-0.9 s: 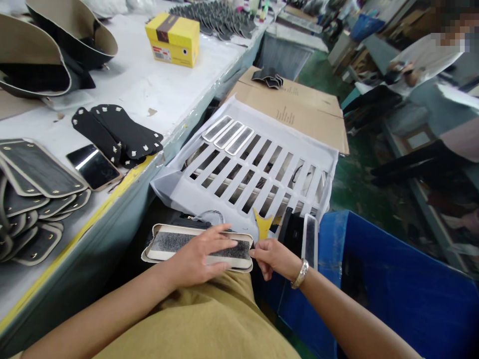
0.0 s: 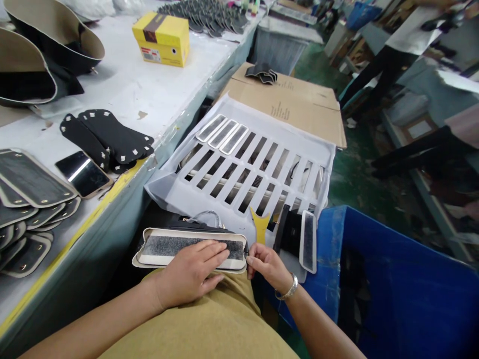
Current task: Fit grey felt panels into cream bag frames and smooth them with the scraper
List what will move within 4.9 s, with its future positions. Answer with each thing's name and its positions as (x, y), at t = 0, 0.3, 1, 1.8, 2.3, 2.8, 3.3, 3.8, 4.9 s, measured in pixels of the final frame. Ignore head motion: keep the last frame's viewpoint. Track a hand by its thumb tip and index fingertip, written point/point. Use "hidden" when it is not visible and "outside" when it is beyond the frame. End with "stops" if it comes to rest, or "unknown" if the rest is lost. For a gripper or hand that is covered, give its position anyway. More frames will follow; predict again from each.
left hand: (221, 275)/(231, 255) (221, 277)/(230, 257) (222, 267)/(235, 253) (225, 266)/(236, 252) stops
right hand: (246, 257)/(252, 261) (240, 265)/(251, 266) (248, 257)/(249, 265) (250, 250)/(252, 262) (245, 251)/(250, 260) (247, 249)/(250, 260) (251, 253)/(253, 261) (244, 252)/(251, 261) (249, 250)/(251, 260)

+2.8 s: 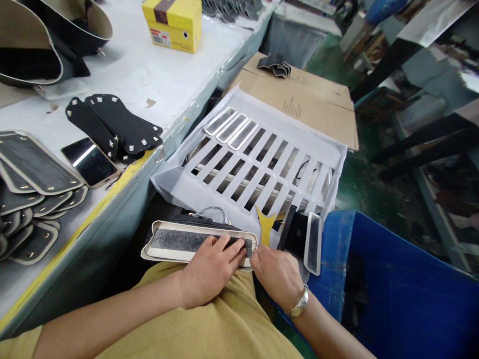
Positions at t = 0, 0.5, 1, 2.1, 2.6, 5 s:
black bag with cream frame and grey felt base: (200, 244) (202, 246) (202, 245) (202, 243) (201, 243) (203, 256)
left hand: (235, 264)/(245, 253) (232, 264)/(247, 255) (233, 265)/(248, 254) (235, 263)/(246, 252) (235, 263)/(247, 253) (95, 233)/(117, 243)
right hand: (258, 250)/(260, 261) (263, 255)/(263, 262) (255, 253)/(262, 263) (259, 251)/(260, 261) (260, 250)/(262, 265) (242, 254)/(246, 268)

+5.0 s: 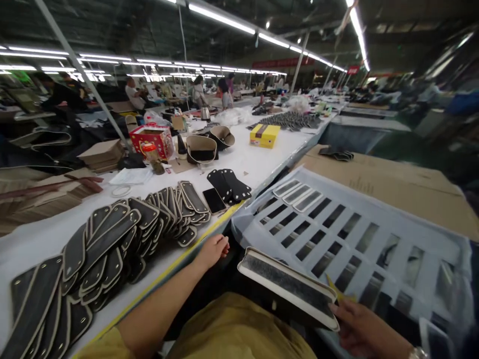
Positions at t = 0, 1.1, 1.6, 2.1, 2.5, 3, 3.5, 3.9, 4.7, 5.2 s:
left hand: (231, 238)/(232, 251) (252, 253)/(239, 254) (252, 260)/(238, 259) (252, 257)/(240, 260) (251, 255)/(240, 256) (258, 252)/(260, 255) (258, 256)/(256, 260) (262, 260)/(258, 264) (256, 258)/(259, 263) (254, 262)/(260, 265)

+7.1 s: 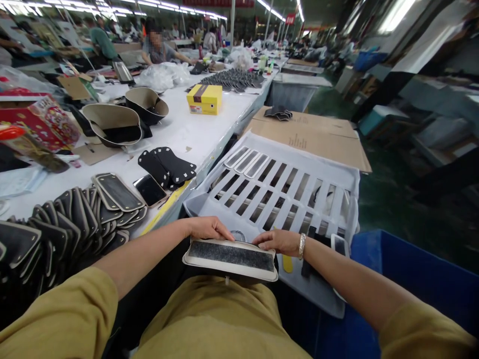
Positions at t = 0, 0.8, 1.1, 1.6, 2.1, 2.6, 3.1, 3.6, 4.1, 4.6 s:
left hand: (222, 242)/(234, 242) (224, 241)/(237, 242) (216, 239)/(224, 238) (211, 238)/(221, 238) (206, 237)/(215, 236) (206, 235)/(216, 234) (244, 273)/(250, 269) (251, 275)/(255, 277) (256, 276)/(258, 280) (257, 272)/(257, 277)
right hand: (259, 249)/(252, 246) (243, 244)/(235, 242) (237, 243)/(230, 241) (225, 240)/(219, 239) (210, 238)/(208, 243) (246, 241)/(236, 238) (276, 275)/(270, 269) (273, 281)/(267, 283) stops

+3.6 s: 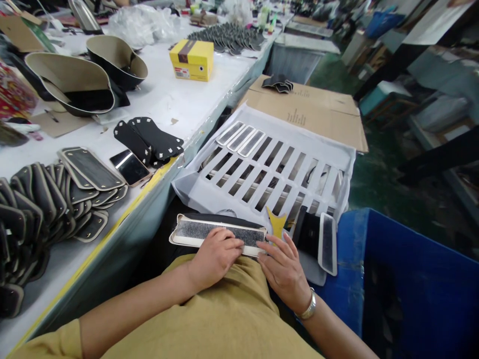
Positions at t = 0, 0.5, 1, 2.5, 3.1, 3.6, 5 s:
left hand: (240, 253)/(245, 255) (245, 253)/(248, 258) (247, 250)/(247, 255) (229, 251)/(225, 254) (227, 246)/(224, 250) (212, 244)/(208, 246) (180, 237)/(180, 239)
right hand: (263, 258)/(257, 260) (262, 256)/(257, 257) (261, 256)/(259, 259) (246, 273)/(242, 255) (238, 269)/(232, 251) (232, 266)/(227, 248) (202, 255)/(193, 239)

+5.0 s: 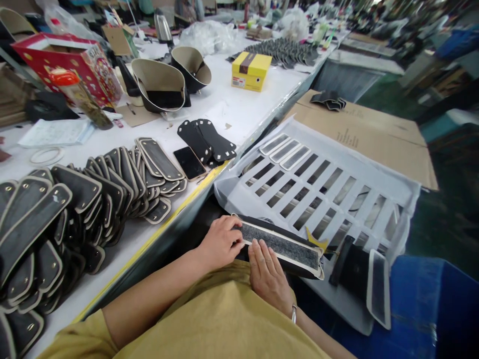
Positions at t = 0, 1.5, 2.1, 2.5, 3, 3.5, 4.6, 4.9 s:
black bag with cream frame and grey felt base: (273, 246) (275, 248) (278, 255) (278, 256) (280, 248) (272, 252) (280, 254) (277, 254)
yellow plastic scraper: (317, 243) (317, 243) (317, 243) (317, 243) (317, 243) (322, 254) (333, 265) hidden
left hand: (241, 244)/(240, 246) (235, 240)/(238, 211) (235, 233)/(240, 219) (234, 230)/(240, 222) (256, 261)/(259, 222) (315, 294)/(312, 248) (317, 283)/(325, 254) (313, 305)/(341, 277)
right hand: (256, 267)/(249, 248) (288, 290)/(290, 262) (242, 225)/(241, 231) (238, 225)/(239, 236) (329, 204)/(311, 205) (328, 269)/(327, 270) (339, 275)/(333, 267) unknown

